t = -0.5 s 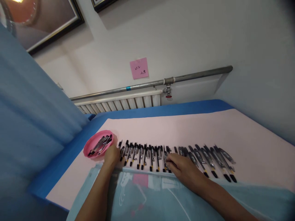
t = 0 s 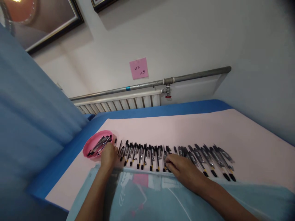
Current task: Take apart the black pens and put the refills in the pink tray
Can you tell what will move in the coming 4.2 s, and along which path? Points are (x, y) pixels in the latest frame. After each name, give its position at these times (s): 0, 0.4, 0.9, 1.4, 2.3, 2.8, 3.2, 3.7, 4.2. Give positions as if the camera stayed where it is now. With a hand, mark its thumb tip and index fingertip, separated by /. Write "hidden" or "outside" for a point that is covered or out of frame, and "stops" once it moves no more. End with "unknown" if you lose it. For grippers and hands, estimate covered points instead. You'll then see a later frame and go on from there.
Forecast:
black pen with clear barrel: (115, 142) (116, 143) (143, 156) (157, 163) (158, 166) (160, 168) (158, 168) (155, 162) (166, 172)
thin black pen refill: (120, 145) (120, 145) (153, 152) (179, 150) (182, 150) (180, 150) (167, 158) (161, 153) hidden
left hand: (115, 146)/(113, 147) (118, 147)/(118, 150) (149, 160)/(147, 166) (156, 166)/(160, 174) (158, 169)/(161, 179) (161, 173)/(163, 181) (158, 170)/(160, 178) (154, 165)/(159, 173) (121, 153)/(122, 152)
right hand: (168, 163)/(170, 168) (169, 163)/(170, 168) (162, 160)/(159, 160) (179, 144)/(178, 150) (182, 143)/(181, 148) (180, 145)/(180, 151) (163, 160)/(160, 159) (168, 152)/(160, 154) (166, 152)/(165, 159)

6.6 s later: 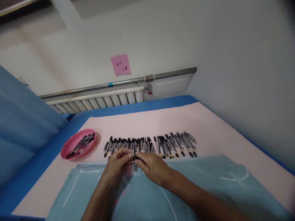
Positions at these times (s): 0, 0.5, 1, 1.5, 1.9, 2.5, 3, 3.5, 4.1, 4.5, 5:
right hand: (137, 160)/(139, 165) (140, 158)/(138, 159) (139, 159)/(139, 160) (138, 158)/(138, 161) (137, 159)/(138, 162) (137, 161)/(136, 163) (138, 158)/(138, 161) (136, 160)/(137, 163) (136, 161)/(139, 163) stops

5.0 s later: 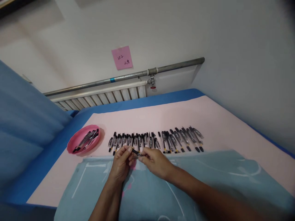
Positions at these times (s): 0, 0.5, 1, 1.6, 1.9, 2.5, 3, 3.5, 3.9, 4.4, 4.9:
black pen with clear barrel: (138, 153) (138, 151) (137, 151) (137, 150) (136, 150) (137, 151) (136, 150) (105, 141) (86, 136) hidden hidden
clear and black pen cap: (110, 142) (108, 140) (104, 141) (125, 142) (126, 144) (131, 147) (129, 147) hidden hidden hidden hidden
black pen with clear barrel: hidden hidden hidden (112, 142) (112, 142) (112, 142) (112, 142) (112, 142) (112, 142) (113, 137) (115, 134)
left hand: (133, 148)/(132, 150) (109, 139)/(108, 138) (110, 141)/(108, 142) (124, 141)/(123, 139) (127, 143)/(126, 141) (136, 147)/(135, 147) (137, 147)/(138, 149) unknown
right hand: (141, 158)/(144, 160) (141, 155)/(144, 158) (140, 155)/(143, 158) (140, 153)/(141, 158) (140, 154)/(141, 158) (140, 154)/(142, 158) (140, 153)/(141, 158) (139, 154)/(139, 157) (139, 156)/(139, 158) (140, 158)/(140, 159) (140, 152)/(139, 155)

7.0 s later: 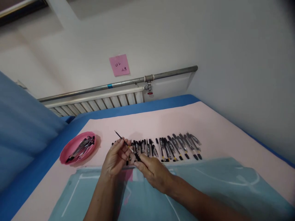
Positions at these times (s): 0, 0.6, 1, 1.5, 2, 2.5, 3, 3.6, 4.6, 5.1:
black pen with clear barrel: (139, 159) (137, 160) (144, 164) (142, 164) (142, 164) (139, 159) stops
thin black pen refill: (122, 139) (121, 139) (135, 140) hidden hidden hidden hidden hidden hidden hidden
left hand: (124, 141)/(123, 140) (126, 142)/(124, 141) (117, 140)/(121, 139) (110, 155)/(111, 154) (110, 156)/(110, 157) (125, 150)/(126, 147) (132, 149)/(133, 147) (130, 151)/(131, 149) (137, 149)/(134, 154) (136, 148)/(135, 152)

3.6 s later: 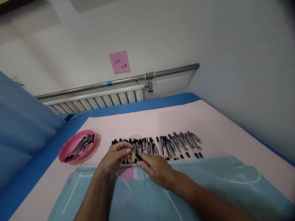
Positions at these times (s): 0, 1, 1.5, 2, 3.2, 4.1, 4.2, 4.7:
black pen with clear barrel: (140, 158) (141, 157) (140, 156) (140, 155) (140, 156) (140, 153) stops
left hand: (131, 150)/(132, 148) (138, 147)/(135, 152) (137, 147)/(136, 150) (137, 147)/(136, 151) (137, 148)/(138, 151) (132, 145)/(133, 146) stops
right hand: (138, 162)/(142, 166) (140, 159)/(141, 163) (138, 159)/(140, 164) (139, 158)/(142, 164) (139, 158)/(142, 166) (143, 157)/(143, 160) (143, 155)/(144, 161) (143, 155)/(144, 158)

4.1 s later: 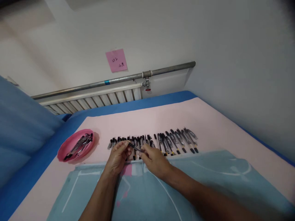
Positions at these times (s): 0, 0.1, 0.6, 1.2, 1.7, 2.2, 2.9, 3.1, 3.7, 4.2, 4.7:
clear and black pen cap: (110, 144) (110, 144) (110, 144) (110, 144) (110, 144) (109, 141) (107, 142) (116, 142) (122, 145) (128, 147) (128, 149)
left hand: (129, 142)/(131, 143) (129, 142)/(131, 142) (129, 142)/(131, 142) (129, 142)/(130, 143) (129, 143)/(129, 145) (112, 138)/(112, 138) (109, 142)/(108, 145) (114, 140)/(115, 139) (120, 143)/(119, 142) (129, 145)/(128, 145) (132, 148)/(131, 148)

